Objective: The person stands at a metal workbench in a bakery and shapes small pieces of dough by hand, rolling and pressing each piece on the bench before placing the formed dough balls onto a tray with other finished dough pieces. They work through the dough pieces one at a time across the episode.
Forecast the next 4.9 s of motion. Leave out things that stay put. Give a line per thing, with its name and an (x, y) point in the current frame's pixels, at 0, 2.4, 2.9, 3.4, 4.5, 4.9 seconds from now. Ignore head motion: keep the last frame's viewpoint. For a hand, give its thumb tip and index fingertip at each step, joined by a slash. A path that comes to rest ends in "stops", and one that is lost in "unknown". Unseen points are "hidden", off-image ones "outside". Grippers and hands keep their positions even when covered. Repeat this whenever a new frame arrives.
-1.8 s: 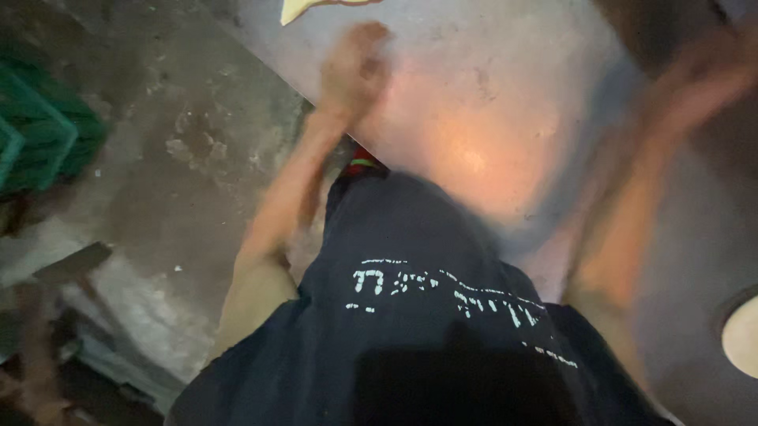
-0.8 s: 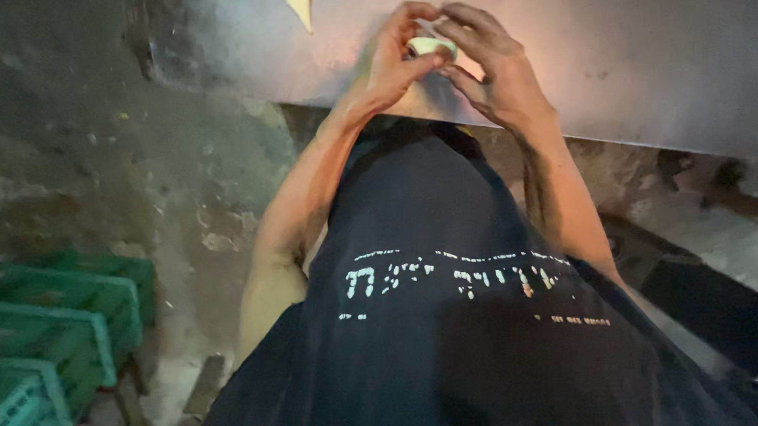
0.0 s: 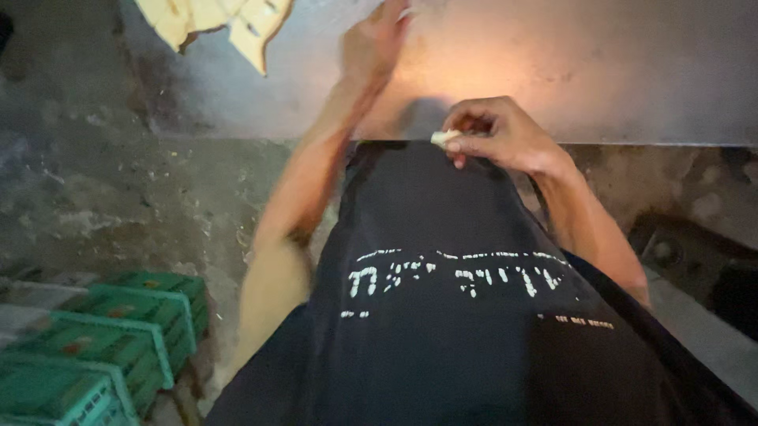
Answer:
small pale dough piece: (445, 138) (490, 129) hidden hidden hidden hidden
small pale dough piece: hidden hidden hidden hidden (429, 63) (477, 139)
left hand: (413, 26)/(413, 4) outside unknown
right hand: (460, 130)/(459, 121) (489, 131)/(481, 119) unknown

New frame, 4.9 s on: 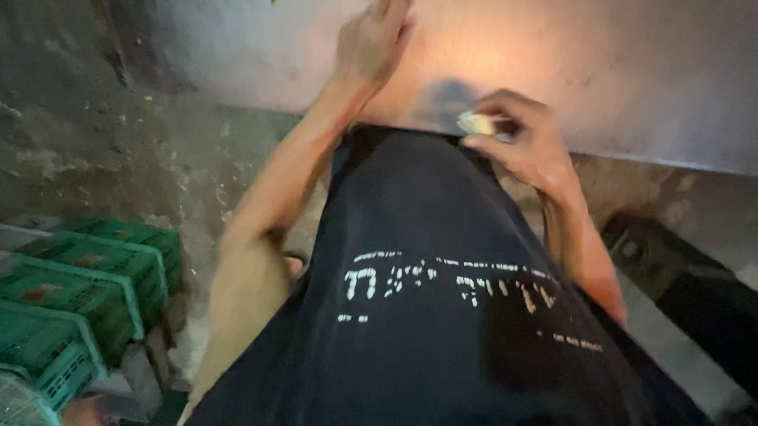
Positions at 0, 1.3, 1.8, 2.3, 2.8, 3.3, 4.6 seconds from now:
small pale dough piece: hidden hidden hidden hidden hidden outside (409, 40)
left hand: (416, 15)/(407, 7) (408, 41)/(417, 24) (299, 103)/(305, 93) unknown
right hand: (478, 137)/(482, 121) (478, 50)/(483, 49) (470, 122)/(456, 97) unknown

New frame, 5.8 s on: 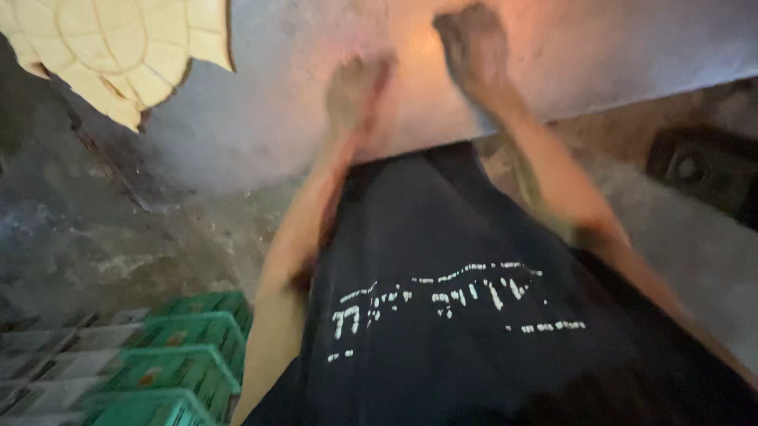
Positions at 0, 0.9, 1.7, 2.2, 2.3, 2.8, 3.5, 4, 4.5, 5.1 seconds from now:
small pale dough piece: hidden hidden hidden hidden hidden hidden (392, 5) (402, 43) (428, 56) hidden
left hand: (379, 81)/(379, 64) (344, 52)/(343, 35) (388, 15)/outside (359, 117)/(344, 89) (365, 113)/(348, 84) (406, 45)/(395, 18) (395, 2)/outside (378, 9)/outside outside (333, 45)/(327, 23)
right hand: (450, 38)/(449, 32) (413, 19)/(412, 14) outside unknown

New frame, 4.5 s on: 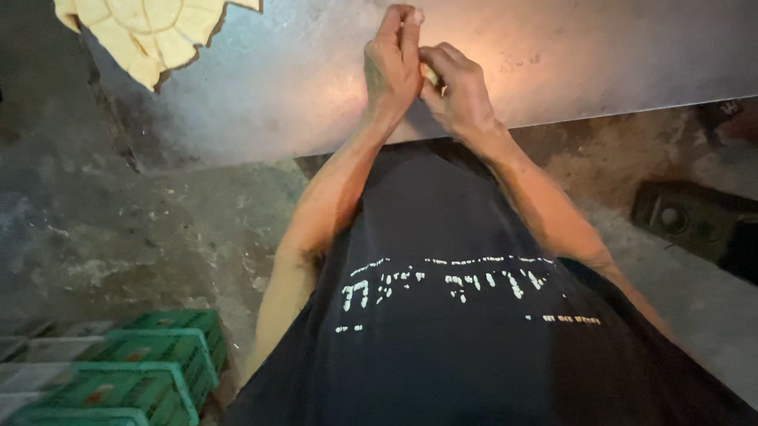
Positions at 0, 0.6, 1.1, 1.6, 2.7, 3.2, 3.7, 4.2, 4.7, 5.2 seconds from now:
small pale dough piece: hidden hidden hidden hidden (194, 97) (201, 122) (257, 171) (262, 29) (349, 51) (416, 111)
small square dough piece: hidden hidden hidden hidden hidden hidden hidden (454, 22) outside outside
left hand: (411, 22)/(414, 17) (344, 64)/(342, 44) (368, 89)/(369, 78) (415, 75)/(413, 59) (221, 107)/(206, 104) (218, 124)/(196, 126) (264, 179)/(252, 178) (259, 31)/(247, 32) (320, 14)/(344, 23) (365, 5)/(355, 1)
right hand: (419, 79)/(417, 51) (421, 59)/(434, 56) (422, 57)/(425, 51) (471, 48)/(476, 41) unknown

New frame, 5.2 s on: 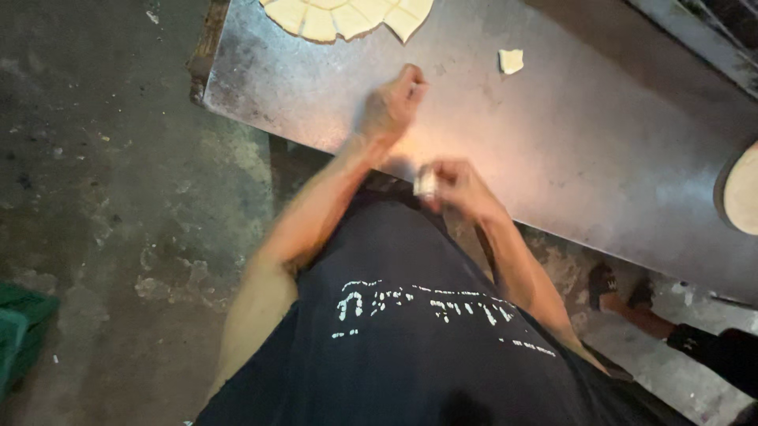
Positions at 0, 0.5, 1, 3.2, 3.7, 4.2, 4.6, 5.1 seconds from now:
small square dough piece: (510, 60) (510, 60) (510, 60) (408, 114) (418, 87) (438, 143) hidden hidden
left hand: (423, 87)/(415, 80) (391, 124)/(402, 107) (388, 144)/(395, 133) (383, 140)/(380, 120) (382, 76)/(393, 90) (437, 95)/(433, 89) (396, 114)/(401, 97) (409, 135)/(413, 123)
right hand: (423, 191)/(417, 181) (422, 140)/(426, 137) (436, 148)/(437, 143) unknown

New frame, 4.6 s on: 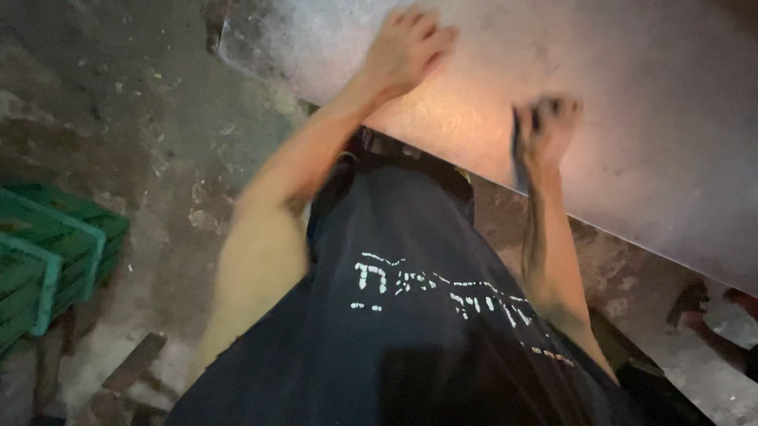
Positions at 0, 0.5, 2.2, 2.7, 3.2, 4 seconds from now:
star-shaped dough piece: outside outside outside outside outside (413, 6)
left hand: (440, 65)/(448, 45) (453, 90)/(458, 76) outside outside outside outside
right hand: (510, 106)/(522, 108) (507, 84)/(511, 82) outside unknown

